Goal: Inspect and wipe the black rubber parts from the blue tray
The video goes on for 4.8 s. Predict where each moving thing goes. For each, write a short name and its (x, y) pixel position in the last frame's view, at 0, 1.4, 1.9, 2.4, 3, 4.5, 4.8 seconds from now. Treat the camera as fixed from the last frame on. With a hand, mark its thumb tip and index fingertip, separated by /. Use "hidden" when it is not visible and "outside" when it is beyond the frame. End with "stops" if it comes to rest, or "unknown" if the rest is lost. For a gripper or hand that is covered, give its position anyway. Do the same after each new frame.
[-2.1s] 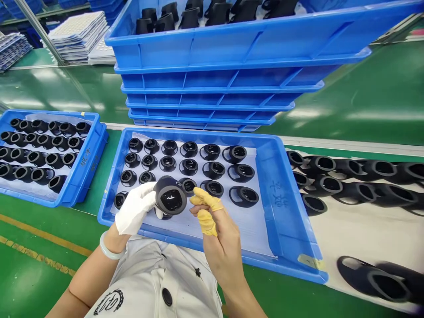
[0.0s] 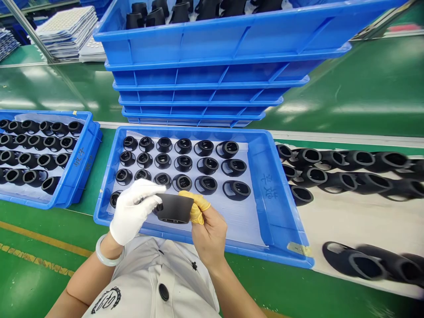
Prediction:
black rubber part: (174, 208) (174, 200) (172, 198) (168, 199) (173, 193) (171, 198) (174, 202)
left hand: (159, 196)/(166, 191) (167, 199)/(171, 208) (165, 195)/(172, 198) (163, 195)/(161, 203) (167, 191)/(164, 170) (180, 208)/(173, 188) (163, 182)/(175, 192)
right hand: (190, 203)/(178, 195) (197, 197)/(183, 210) (192, 198)/(183, 205) (186, 213)/(175, 207) (189, 197)/(176, 203) (186, 205)/(179, 215) (190, 206)/(176, 209)

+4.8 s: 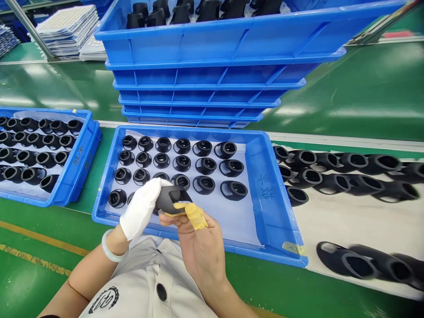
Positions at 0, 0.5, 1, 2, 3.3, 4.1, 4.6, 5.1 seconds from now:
black rubber part: (172, 200) (169, 196) (169, 195) (168, 192) (161, 205) (156, 205) (162, 206) (188, 212)
left hand: (162, 180)/(173, 191) (155, 177)/(168, 174) (177, 215)/(172, 176) (166, 190)/(169, 174) (161, 191)/(164, 194) (151, 190)/(154, 191) (150, 185)/(153, 196) (149, 203)/(152, 203)
right hand: (188, 204)/(174, 207) (190, 200)/(183, 203) (189, 196)/(175, 200) (186, 194)/(174, 200) (180, 210)/(166, 217) (170, 211)/(161, 219) (178, 202)/(165, 211) (182, 219)/(191, 199)

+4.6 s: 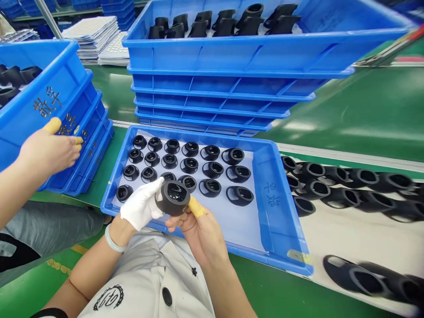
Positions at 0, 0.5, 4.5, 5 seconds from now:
black rubber part: (174, 198) (196, 212) (200, 218) (200, 218)
partly filled blue tray: (244, 34) (244, 34) (251, 93) (207, 107)
left hand: (164, 177)/(165, 189) (159, 198)/(161, 198) (149, 84)/(158, 85) (116, 97)/(125, 100)
right hand: (190, 195)/(176, 204) (190, 216)/(199, 199) outside (353, 50)/(339, 69)

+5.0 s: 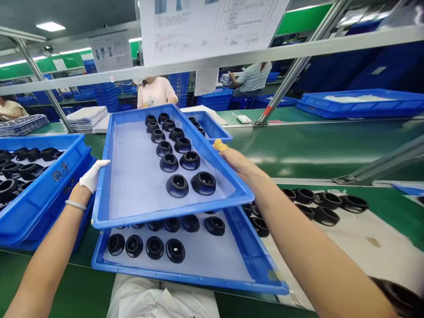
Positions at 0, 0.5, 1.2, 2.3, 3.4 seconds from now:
partly filled blue tray: (164, 164) (163, 166) (180, 151) (178, 147) (187, 144)
black rubber part: (169, 163) (169, 163) (169, 163) (228, 209) hidden
black rubber part: (203, 183) (203, 183) (203, 183) (203, 183) (137, 179)
left hand: (109, 162)/(115, 163) (109, 178)/(115, 176) (138, 175)/(129, 164) (131, 178)/(127, 171) (129, 173)/(124, 164)
right hand: (211, 142)/(211, 149) (204, 158)/(206, 158) (210, 167)/(214, 165) (221, 235)/(214, 223) (147, 174)/(151, 175)

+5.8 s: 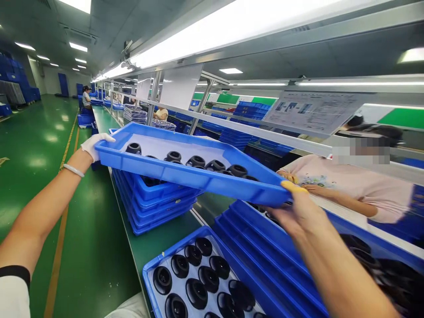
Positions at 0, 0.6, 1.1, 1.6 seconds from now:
partly filled blue tray: (189, 164) (198, 160) (208, 155) (208, 155)
blue tray full of black parts: (202, 287) (202, 287) outside outside
right hand: (277, 182)/(278, 178) (276, 233)/(272, 229) outside outside

